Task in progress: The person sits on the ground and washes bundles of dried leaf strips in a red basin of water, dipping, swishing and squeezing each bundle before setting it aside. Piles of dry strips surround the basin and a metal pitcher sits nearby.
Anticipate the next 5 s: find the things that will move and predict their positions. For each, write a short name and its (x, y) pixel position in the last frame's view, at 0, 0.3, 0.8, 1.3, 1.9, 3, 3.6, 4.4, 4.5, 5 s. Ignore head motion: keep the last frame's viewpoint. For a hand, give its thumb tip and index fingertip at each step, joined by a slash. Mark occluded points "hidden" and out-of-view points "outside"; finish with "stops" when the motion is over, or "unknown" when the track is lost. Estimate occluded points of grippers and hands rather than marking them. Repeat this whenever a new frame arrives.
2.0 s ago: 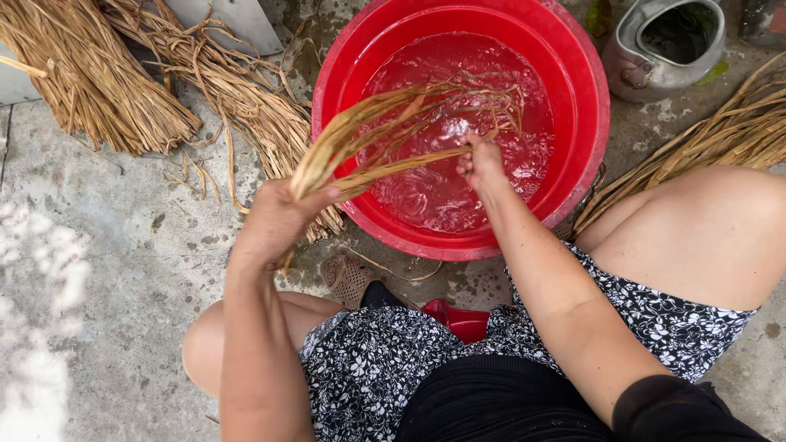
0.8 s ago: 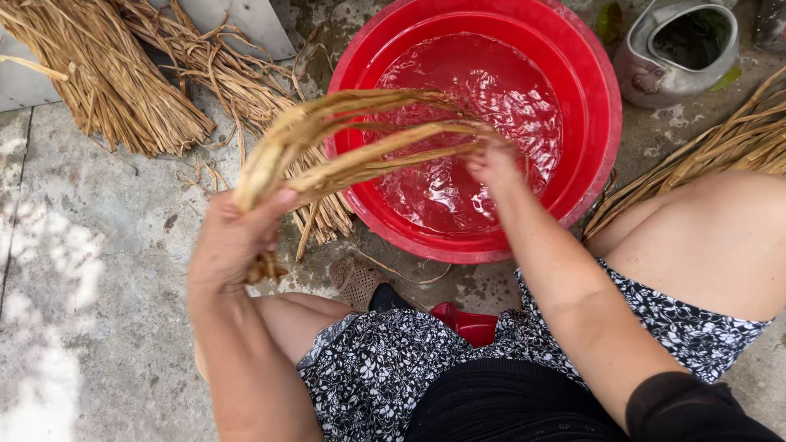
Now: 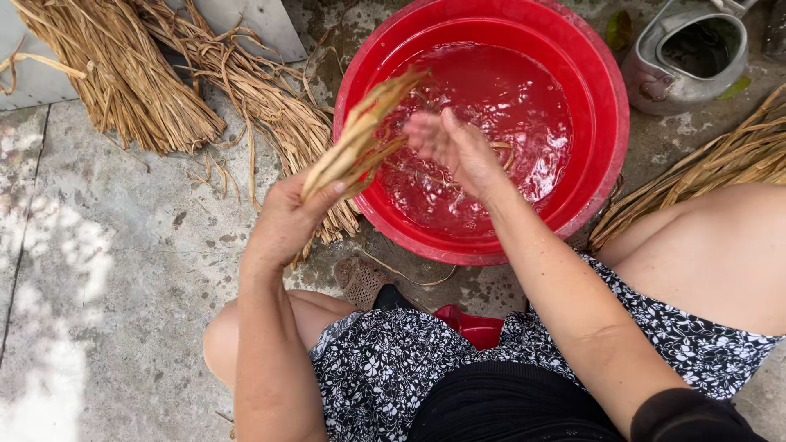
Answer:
bundle of dried leaf strips: (362, 133) (438, 174) (381, 179) (375, 134) (399, 120) (447, 131) (423, 147) (570, 43) (621, 51) outside
left hand: (346, 188)/(349, 173) (405, 231)/(403, 217) (273, 215)/(277, 183) (369, 197)/(360, 199) (413, 152)/(425, 165) (434, 195)/(430, 195) (417, 130)/(418, 128) (383, 121)/(388, 123) (377, 125)/(382, 123) (351, 148)/(357, 142)
right hand: (447, 111)/(412, 119) (443, 129)/(427, 140) (565, 127)/(550, 128) (398, 173)/(369, 183) (439, 163)/(429, 154) (461, 213)/(459, 211) (460, 192)/(481, 200) (730, 154)/(730, 167) (772, 157)/(770, 170) outside

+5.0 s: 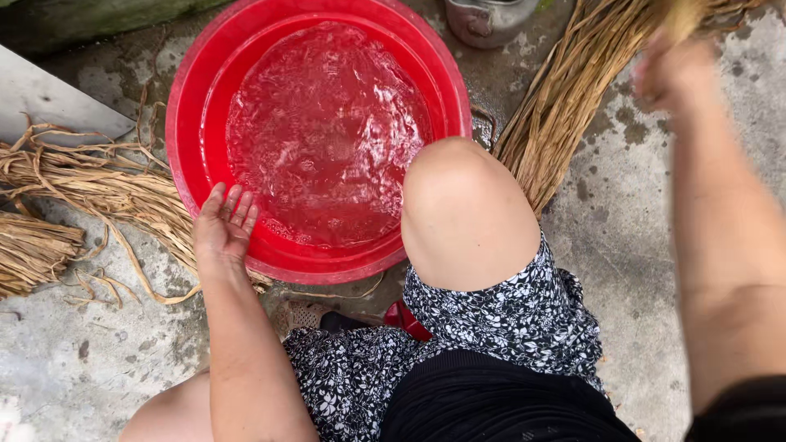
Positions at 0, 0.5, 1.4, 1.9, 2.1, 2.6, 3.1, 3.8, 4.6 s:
bundle of dried leaf strips: hidden hidden hidden hidden hidden hidden (116, 235) outside (140, 144)
short dried leaf strip: hidden hidden (220, 243) (161, 208) hidden hidden hidden hidden hidden
left hand: (215, 193)/(222, 182) (216, 198)/(221, 188) (230, 279)/(226, 279) (197, 271)/(208, 278) (182, 251)/(188, 258) (235, 254)/(225, 258) (129, 237)/(144, 233) outside (179, 146)/(168, 125)
right hand: (663, 40)/(653, 57) (533, 164)/(552, 182) (372, 116)/(367, 95) (421, 105)/(406, 83) (424, 109)/(408, 87) (428, 121)/(415, 96) (390, 112)/(379, 85) (384, 102)/(374, 78) (384, 109)/(376, 82)

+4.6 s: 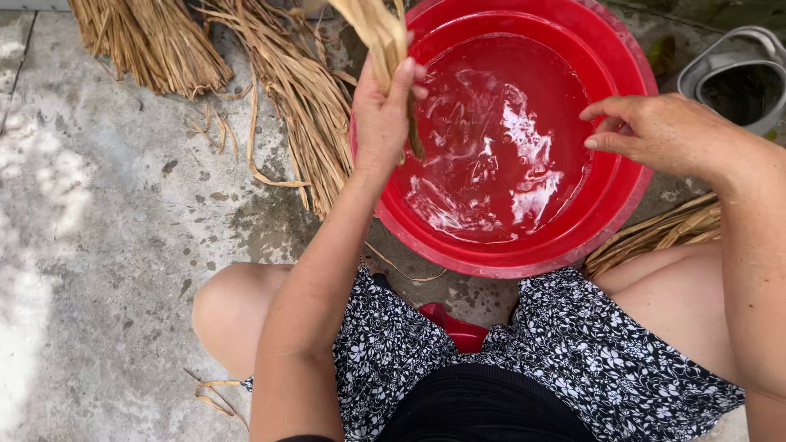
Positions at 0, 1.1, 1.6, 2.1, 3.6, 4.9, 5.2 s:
bundle of dried leaf strips: (383, 43) (490, 132) (490, 132) (490, 132) (490, 132) (513, 111) (535, 119)
left hand: (412, 65)/(412, 41) (327, 163)/(287, 174) (316, 164)/(313, 172) (218, 62)/(229, 56) (443, 197)/(423, 175) (468, 169)/(471, 201) (471, 206)/(454, 216)
right hand: (590, 143)/(593, 114) (603, 170)/(600, 142) (610, 168)/(606, 139) (599, 147)/(599, 118) (522, 147)/(556, 139) (448, 166)/(448, 175) (489, 141)/(481, 144)

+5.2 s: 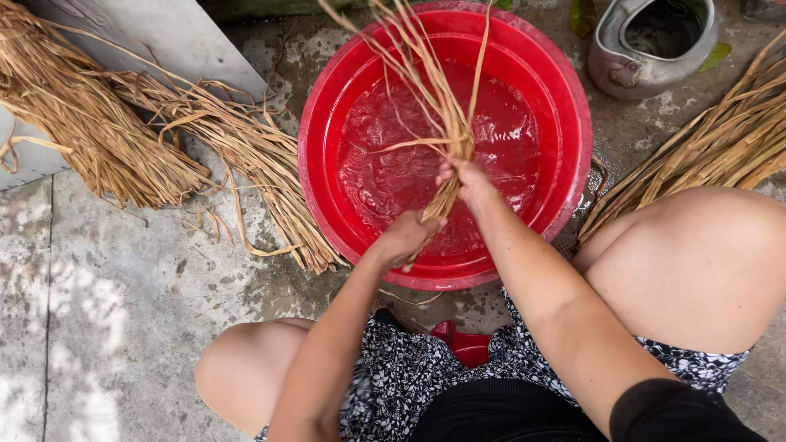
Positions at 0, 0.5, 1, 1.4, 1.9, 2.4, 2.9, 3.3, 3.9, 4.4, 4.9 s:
bundle of dried leaf strips: (454, 129) (427, 172) (435, 205) (413, 173) (427, 173) (441, 159) (245, 51) (416, 97) (443, 155) (433, 146) (429, 169)
left hand: (445, 218)/(435, 231) (358, 230)/(358, 216) (390, 241)/(387, 236) (374, 217)/(368, 216) (389, 203)/(382, 207) (433, 198)/(435, 202) (249, 96)/(263, 70) (444, 166)/(437, 154) (426, 184)/(425, 186) (430, 196)/(434, 205) (189, 207)/(195, 188)
right hand: (449, 150)/(441, 155) (515, 107)/(500, 119) (462, 166)/(461, 165) (477, 163)/(473, 170) (473, 176)/(485, 169) (460, 172)/(464, 168) (467, 175)/(462, 171) (466, 176)/(463, 174) (485, 151)/(479, 173) (454, 157)/(445, 176) (526, 137)/(502, 144)

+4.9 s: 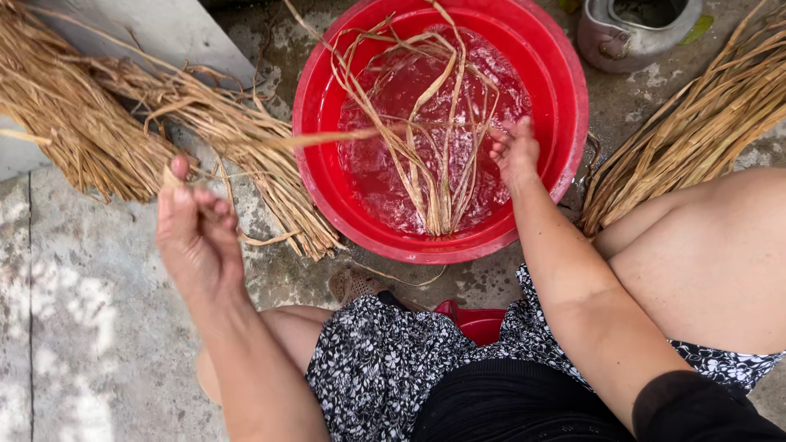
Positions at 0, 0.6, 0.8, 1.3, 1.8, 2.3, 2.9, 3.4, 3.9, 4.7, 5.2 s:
bundle of dried leaf strips: (424, 153) (419, 142) (421, 147) (415, 142) (206, 187) (357, 146) (407, 169) (177, 147) (358, 131) (333, 147) (254, 147)
left hand: (186, 186)/(190, 166) (384, 177)/(396, 173) (398, 181)/(403, 173) (401, 196)/(408, 203) (193, 184)/(207, 175) (369, 167)/(378, 172) (390, 190)/(395, 207) (167, 178)/(189, 175) (369, 170)/(375, 168) (324, 191)/(331, 200) (284, 162)/(285, 160)
right hand: (520, 118)/(496, 126) (455, 163)/(459, 170) (461, 138)/(457, 144) (417, 153)/(415, 162) (502, 128)/(493, 132) (434, 137)/(421, 143) (456, 145)/(447, 152) (467, 155)/(463, 161) (440, 160)/(437, 169) (496, 115)/(484, 125) (454, 174)/(453, 176)

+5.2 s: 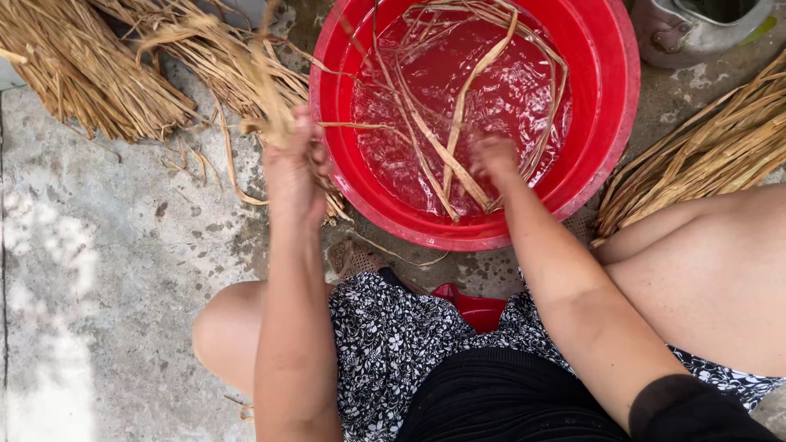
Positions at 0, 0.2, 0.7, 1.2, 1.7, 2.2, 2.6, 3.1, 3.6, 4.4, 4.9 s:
bundle of dried leaf strips: (270, 92) (354, 104) (395, 108) (412, 130) (218, 114) (348, 104) (396, 112) (415, 132) (202, 127) (396, 118) (420, 141)
left hand: (306, 115)/(307, 112) (377, 133)/(382, 135) (409, 126)/(418, 124) (423, 164)/(430, 174) (249, 117)/(254, 105) (372, 131)/(386, 132) (406, 140)/(402, 147) (427, 175)/(423, 183) (230, 146)/(239, 143) (405, 149)/(403, 150) (425, 183)/(418, 190)
right hand: (475, 151)/(473, 153) (497, 132)/(490, 133) (432, 105)/(424, 105) (494, 116)/(482, 116) (462, 133)/(459, 138) (453, 167)/(454, 172) (419, 127)/(409, 142) (429, 141)/(424, 149) (538, 86)/(524, 98) (419, 146)/(412, 150) (466, 122)/(457, 125)

